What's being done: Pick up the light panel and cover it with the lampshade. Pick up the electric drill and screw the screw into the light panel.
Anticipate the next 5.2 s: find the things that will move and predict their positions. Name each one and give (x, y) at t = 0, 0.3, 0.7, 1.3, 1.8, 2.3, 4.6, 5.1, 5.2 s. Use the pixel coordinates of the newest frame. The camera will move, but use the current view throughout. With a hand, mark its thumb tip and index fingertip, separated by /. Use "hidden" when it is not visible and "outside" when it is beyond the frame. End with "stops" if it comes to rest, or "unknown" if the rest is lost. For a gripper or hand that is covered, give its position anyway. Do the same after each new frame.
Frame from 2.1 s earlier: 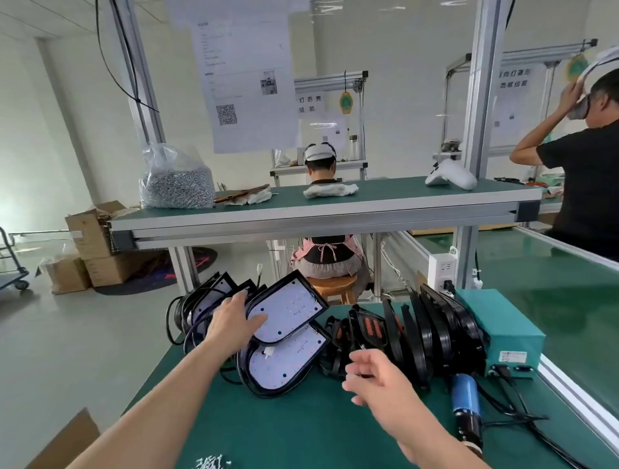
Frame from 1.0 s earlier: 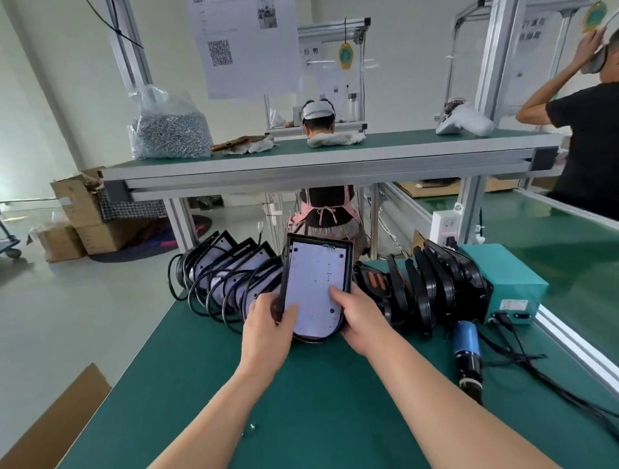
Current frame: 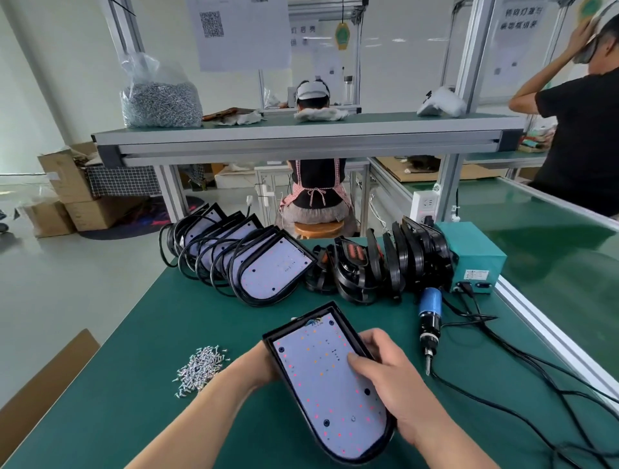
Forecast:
LED light panel with black housing: (330, 384) (325, 382) (316, 368) (323, 366) (323, 366) (322, 370) (331, 373) stops
black lampshade cover with orange strips: (373, 257) (373, 257) (373, 257) (373, 257) (362, 260) (338, 314) (331, 364) stops
left hand: (297, 358)/(306, 337) (277, 327)/(292, 327) (299, 358)/(299, 347) (292, 361)/(307, 330) (299, 356)/(312, 337) (290, 326)/(304, 315) (314, 356)/(292, 316) (227, 373)/(239, 363) (223, 380)/(238, 367)
right hand: (349, 358)/(349, 354) (351, 364)/(351, 337) (342, 350)/(341, 322) (353, 286)/(352, 273) (363, 269)/(362, 264) (341, 363)/(341, 356) unknown

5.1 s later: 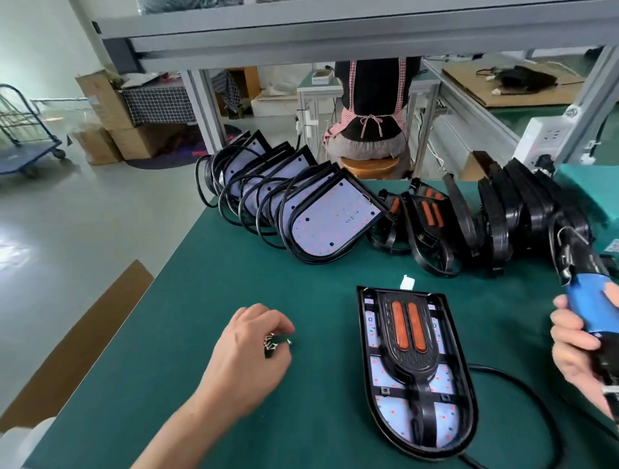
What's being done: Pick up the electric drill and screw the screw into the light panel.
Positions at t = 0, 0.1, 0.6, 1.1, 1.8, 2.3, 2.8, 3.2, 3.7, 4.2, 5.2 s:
blue and black electric drill: hidden hidden outside outside outside outside outside outside outside (589, 303) outside
small silver screw: hidden hidden hidden (401, 380) (397, 375) (402, 376) (413, 374) (459, 386) (455, 397) (450, 399) (455, 397)
left hand: (279, 344)/(294, 336) (274, 351)/(292, 338) (285, 345)/(287, 352) (409, 405)/(414, 361) (418, 404)/(409, 355) (423, 400)/(425, 358) (427, 396)/(433, 351) (384, 339)/(350, 306) (408, 357)/(387, 319) (408, 356)/(386, 317) (414, 355)/(391, 317)

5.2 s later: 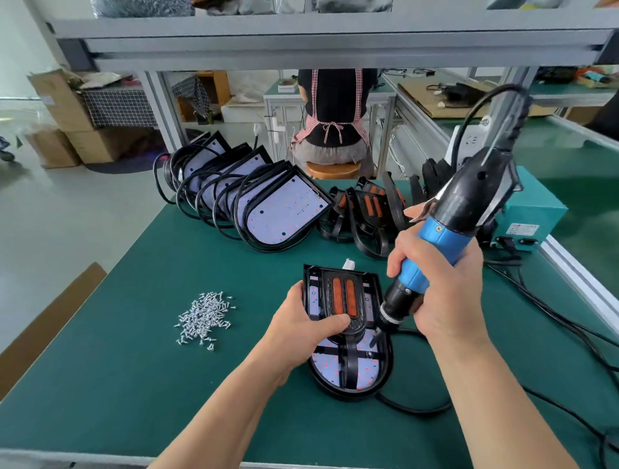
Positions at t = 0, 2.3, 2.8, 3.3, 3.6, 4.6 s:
blue and black electric drill: (440, 247) hidden hidden (498, 210) (460, 182) (429, 194)
small silver screw: hidden (349, 301) (348, 301) (360, 289) (371, 280) (367, 286)
left hand: (346, 320)/(329, 290) (351, 306)/(350, 277) (345, 305)/(356, 278) (331, 295)/(307, 255) (352, 308)/(318, 282) (351, 305)/(323, 279)

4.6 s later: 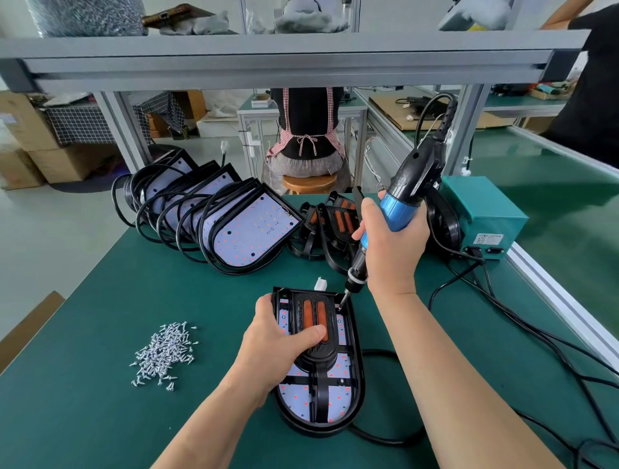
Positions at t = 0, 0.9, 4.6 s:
blue and black electric drill: (395, 211) (432, 170) (427, 226)
left hand: (323, 329)/(295, 302) (325, 334)/(294, 304) (308, 313)/(298, 287)
right hand: (368, 200)/(381, 200) (395, 154)/(406, 154) (420, 186)/(416, 204)

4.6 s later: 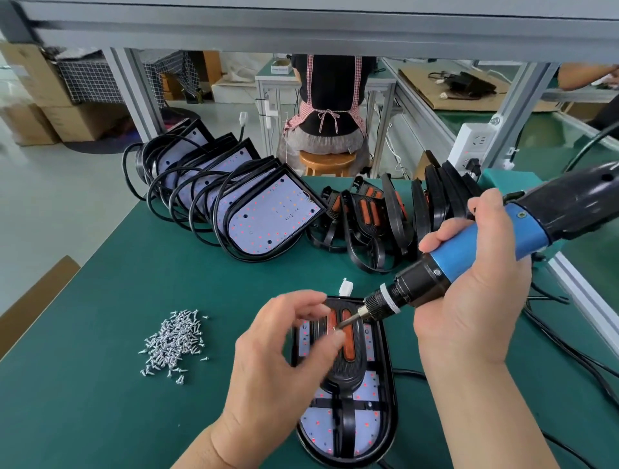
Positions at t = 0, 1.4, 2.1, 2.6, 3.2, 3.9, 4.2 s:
black lampshade cover with orange strips: (343, 366) (342, 401) (343, 400) (340, 374) stops
blue and black electric drill: (488, 244) (368, 287) (369, 293) (470, 265) (471, 264) (479, 250) (482, 244)
small silver screw: (339, 328) (312, 403) (309, 407) stops
left hand: (334, 329)/(325, 298) (329, 345)/(317, 323) (336, 346)/(322, 327) (190, 354)/(196, 356) (229, 349)/(224, 356) (324, 351)/(319, 319) (330, 350)/(320, 317)
right hand: (485, 194)/(478, 216) (327, 269)/(334, 260) (321, 285)/(313, 281) (458, 228)/(446, 227) (464, 222)/(453, 223) unknown

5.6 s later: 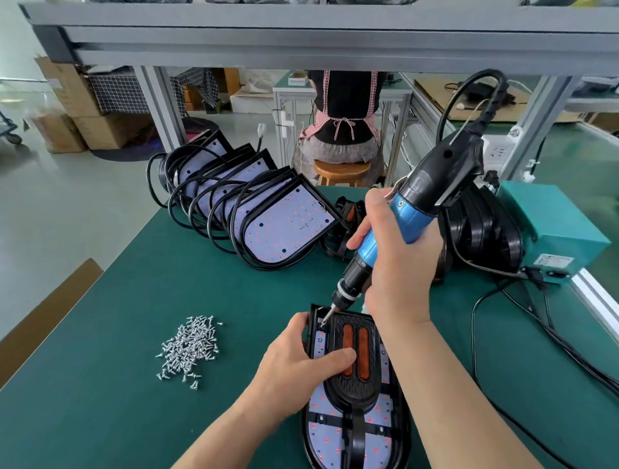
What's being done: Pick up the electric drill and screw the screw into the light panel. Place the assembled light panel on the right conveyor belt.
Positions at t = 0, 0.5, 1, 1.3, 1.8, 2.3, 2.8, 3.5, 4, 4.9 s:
LED light panel with black housing: (356, 390) (354, 391) (354, 390) (353, 391) (353, 392) (354, 391) (352, 388) (347, 381) (345, 380) (341, 372)
black lampshade cover with orange strips: (355, 379) (354, 380) (354, 378) (353, 379) (352, 379) (354, 380) (352, 375) (348, 368) (345, 367) (343, 359)
blue and black electric drill: (404, 220) (387, 221) (390, 222) (389, 225) (390, 227) (368, 242) (455, 231) (505, 320) (497, 339) (501, 353)
left hand: (355, 353)/(336, 325) (354, 351)/(337, 322) (355, 349)/(338, 318) (355, 351)/(336, 319) (353, 353)/(337, 322) (352, 355)/(334, 325) (354, 353)/(328, 316) (345, 341)/(324, 319) (333, 331)/(319, 320) (335, 338)/(329, 319)
right hand: (371, 194)/(376, 203) (353, 198)/(362, 203) (351, 194)/(360, 200) (353, 198)/(360, 201) (351, 199)/(358, 206) (327, 215)/(332, 215) (392, 180)/(400, 190) (473, 288)/(496, 306) (472, 321)/(504, 310) (386, 349)/(363, 356)

